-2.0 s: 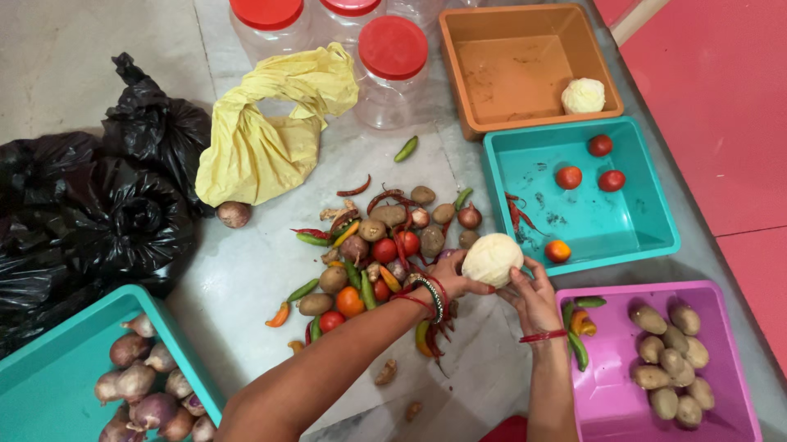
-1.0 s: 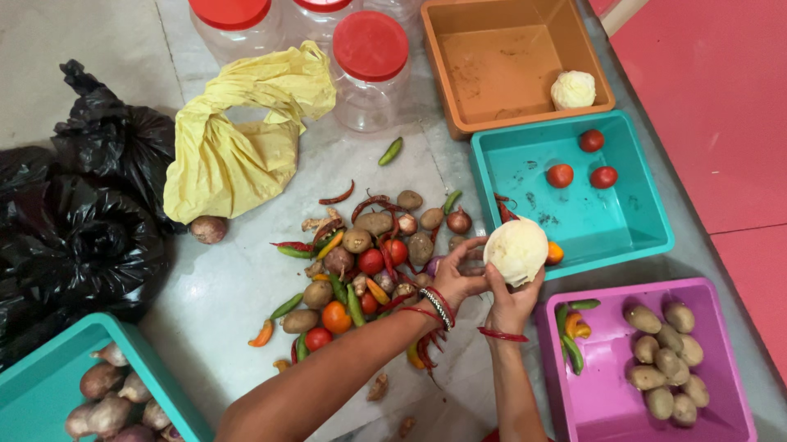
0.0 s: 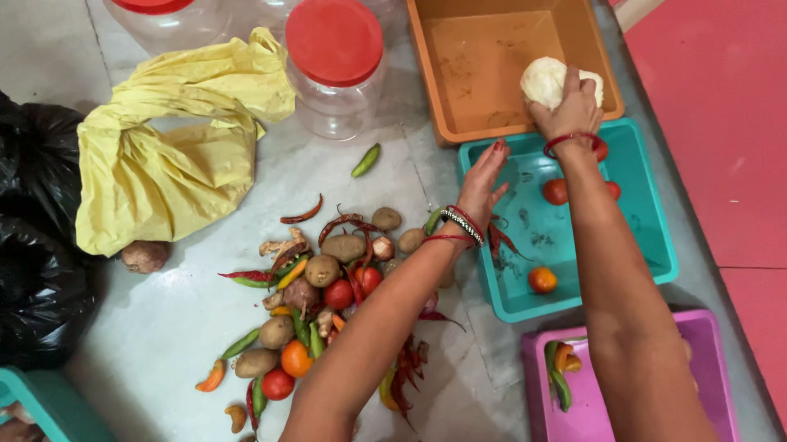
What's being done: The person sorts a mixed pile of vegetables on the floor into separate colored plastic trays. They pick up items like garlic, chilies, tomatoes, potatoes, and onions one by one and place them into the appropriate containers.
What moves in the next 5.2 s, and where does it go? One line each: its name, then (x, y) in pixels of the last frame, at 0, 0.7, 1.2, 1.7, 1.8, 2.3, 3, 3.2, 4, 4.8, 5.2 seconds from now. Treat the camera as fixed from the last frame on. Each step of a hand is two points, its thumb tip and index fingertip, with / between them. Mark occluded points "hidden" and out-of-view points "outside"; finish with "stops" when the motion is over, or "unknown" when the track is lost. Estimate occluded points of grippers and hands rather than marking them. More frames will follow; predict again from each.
pale cabbage half: (546, 82) (533, 93) (545, 98) stops
dried red chili: hidden hidden hidden hidden hidden hidden hidden (357, 357) (359, 363) (503, 315) (499, 253)
left hand: (495, 146)/(500, 139) (485, 148)/(490, 139) (456, 161)/(463, 165) (398, 272)/(404, 274) (394, 288)/(400, 287) (367, 326)/(368, 317) (351, 340)/(356, 341) (357, 363)/(367, 355) (357, 351)/(363, 340) (490, 329)/(485, 294) (497, 275)/(493, 258)
right hand: (533, 106)/(572, 68) (535, 105)/(565, 68) (466, 164)/(465, 154) (411, 300)/(409, 277) (404, 316)/(402, 294) (393, 344)/(395, 315) (407, 341)/(401, 326) (404, 349)/(396, 341) (378, 369)/(373, 358) (483, 309)/(503, 289) (498, 261)/(506, 241)

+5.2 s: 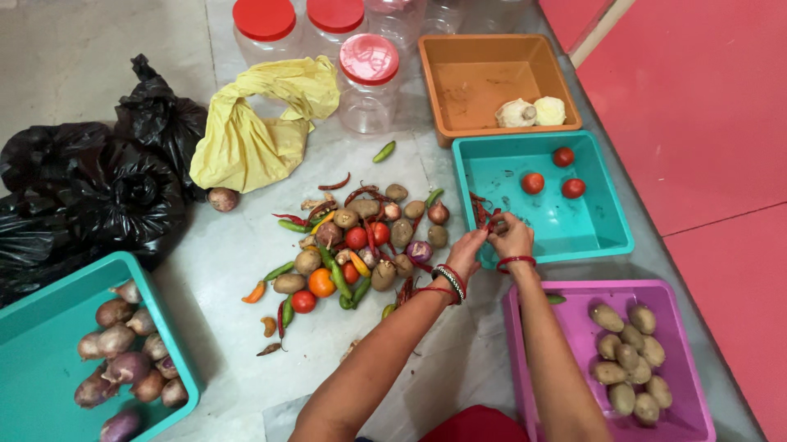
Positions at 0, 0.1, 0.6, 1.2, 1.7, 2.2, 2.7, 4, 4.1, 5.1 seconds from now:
red tomato: (532, 183) (532, 183) (532, 183) (532, 183) (560, 164) (567, 171) stops
yellow-green chili: (387, 311) (387, 311) (387, 311) (387, 311) (387, 311) (387, 311) (387, 311) (393, 315) (394, 315) (465, 281)
left hand: (481, 230)/(483, 228) (480, 230)/(482, 229) (483, 235)/(486, 235) (488, 237)/(486, 235) (484, 233)/(483, 233) (483, 232)/(481, 231) (430, 230)/(431, 226) (384, 292)/(391, 294) (384, 294)/(390, 293) (455, 290)/(457, 272)
right hand: (488, 234)/(494, 219) (488, 234)/(494, 220) (531, 235)/(535, 228) (567, 199)/(572, 192) (549, 185)/(557, 168) (540, 186)/(548, 170) (483, 193)/(478, 180) (407, 319)/(403, 304) (407, 319)/(403, 302) (474, 298)/(472, 278)

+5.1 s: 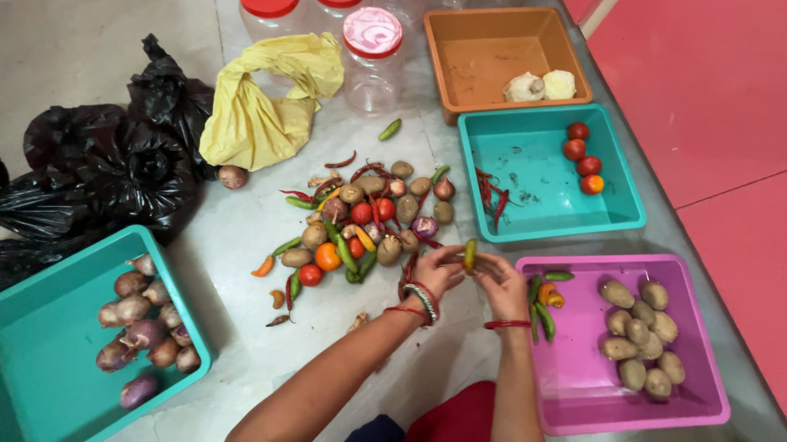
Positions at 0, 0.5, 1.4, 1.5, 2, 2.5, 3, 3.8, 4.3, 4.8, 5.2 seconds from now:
yellow-green chili: (470, 255) (544, 272) (533, 282) stops
short dried red chili: hidden hidden hidden hidden hidden hidden (421, 257) (501, 227) (496, 219) stops
left hand: (460, 267)/(462, 250) (541, 279)/(546, 283) (435, 240)/(440, 247) (415, 240)/(418, 247) (413, 249)/(419, 259) (412, 248)/(419, 263) (415, 236)/(424, 240) (479, 229)/(486, 229) (481, 222)/(488, 227) (446, 219)/(457, 229) (420, 241)/(424, 261)
right hand: (479, 273)/(477, 254) (559, 291)/(554, 278) (500, 273)/(496, 256) (477, 274)/(471, 257) (435, 272)/(430, 259) (431, 270)/(427, 253) (428, 265)/(430, 244) (503, 242)/(509, 242) (498, 243)/(506, 233) (470, 247)/(473, 235) (443, 268)/(439, 257)

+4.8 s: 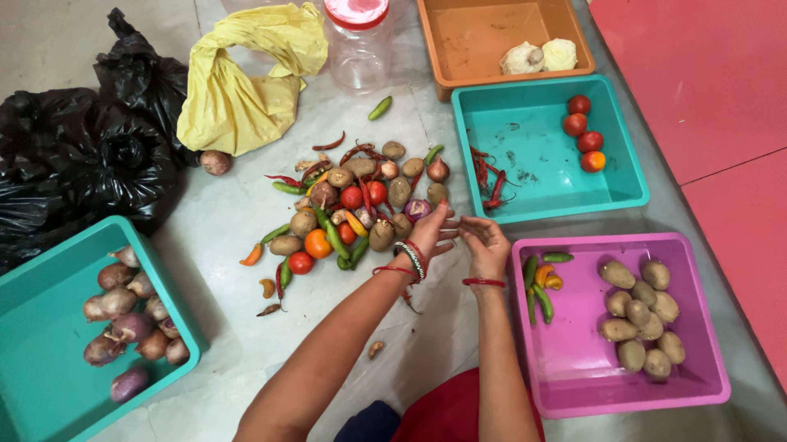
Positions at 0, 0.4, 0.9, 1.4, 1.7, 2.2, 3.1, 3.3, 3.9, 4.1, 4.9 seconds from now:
dried red chili: hidden hidden hidden hidden (418, 257) (416, 252) (497, 203) (505, 206) stops
left hand: (441, 204)/(453, 214) (414, 226)/(419, 247) (420, 233)/(421, 253) (410, 238)/(405, 251) (414, 237)/(410, 251) (411, 229)/(417, 245) (463, 204)/(472, 213) (474, 205)/(484, 204) (474, 203)/(484, 207) (456, 198)/(467, 205) (423, 219)/(426, 230)
right hand: (465, 233)/(469, 220) (438, 253)/(434, 242) (436, 258)/(431, 245) (427, 262)/(420, 252) (421, 266)/(414, 255) (425, 258)/(418, 248) (483, 230)/(497, 202) (492, 229)/(504, 201) (487, 233)/(494, 206) (476, 235)/(479, 209) (439, 259)/(431, 234)

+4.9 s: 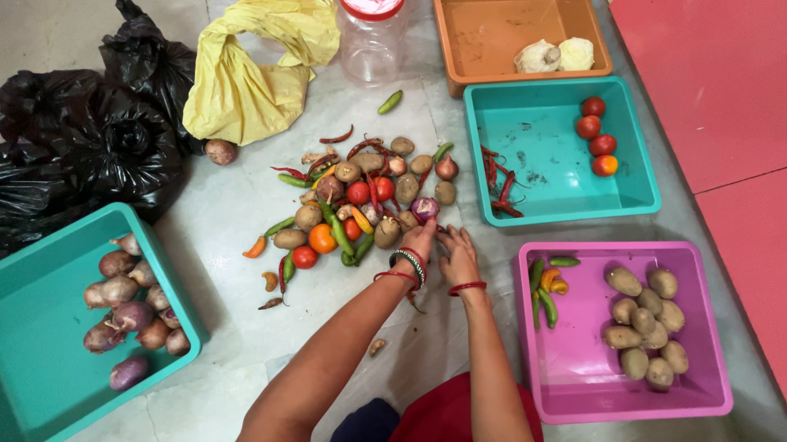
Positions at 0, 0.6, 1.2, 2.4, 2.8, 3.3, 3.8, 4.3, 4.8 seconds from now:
dark red chili with long stem: (440, 228) (447, 237) (465, 207) (503, 203) hidden hidden hidden hidden hidden
long dried red chili: hidden hidden hidden hidden hidden (405, 286) (402, 287) (415, 263) (421, 237)
left hand: (432, 219)/(433, 230) (439, 223)/(444, 237) (458, 211)/(467, 221) (482, 205)/(488, 212) (456, 207)/(462, 217) (405, 234)/(407, 244) (396, 250)/(395, 265) (409, 282)/(411, 273) (420, 265)/(418, 263)
right hand: (446, 260)/(439, 234) (460, 253)/(451, 239) (481, 234)/(479, 222) (501, 236)/(527, 208) (493, 234)/(496, 217) (431, 267)/(424, 258) (412, 282)/(412, 279) (421, 259)/(422, 259) (419, 255)/(417, 253)

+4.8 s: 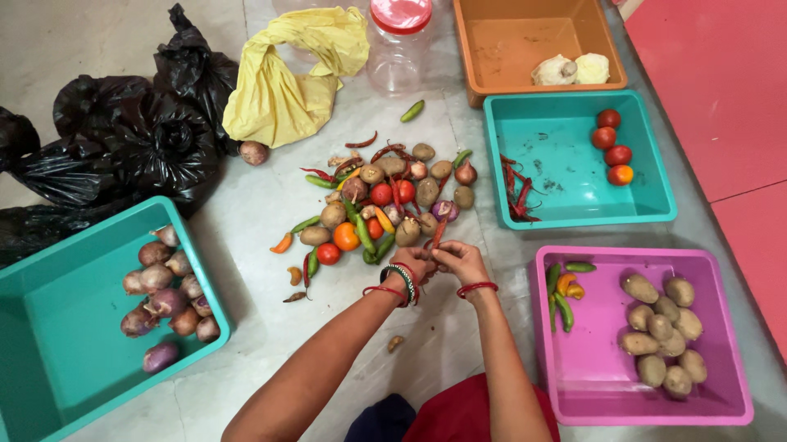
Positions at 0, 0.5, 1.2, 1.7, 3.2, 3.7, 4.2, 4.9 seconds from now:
long dried red chili: (439, 232) (489, 205) (521, 203) (538, 202) stops
left hand: (437, 262)/(435, 260) (474, 228)/(475, 226) (507, 213)/(512, 216) (505, 212)/(507, 220) (497, 208)/(497, 214) (495, 209)/(496, 214) (491, 209)/(491, 214) (416, 242)/(414, 247)
right hand: (437, 252)/(434, 250) (492, 229)/(495, 222) (508, 234)/(528, 212) (520, 244)/(527, 225) (513, 238)/(520, 222) (512, 242)/(526, 217) (516, 239)/(521, 218) (443, 261)/(439, 249)

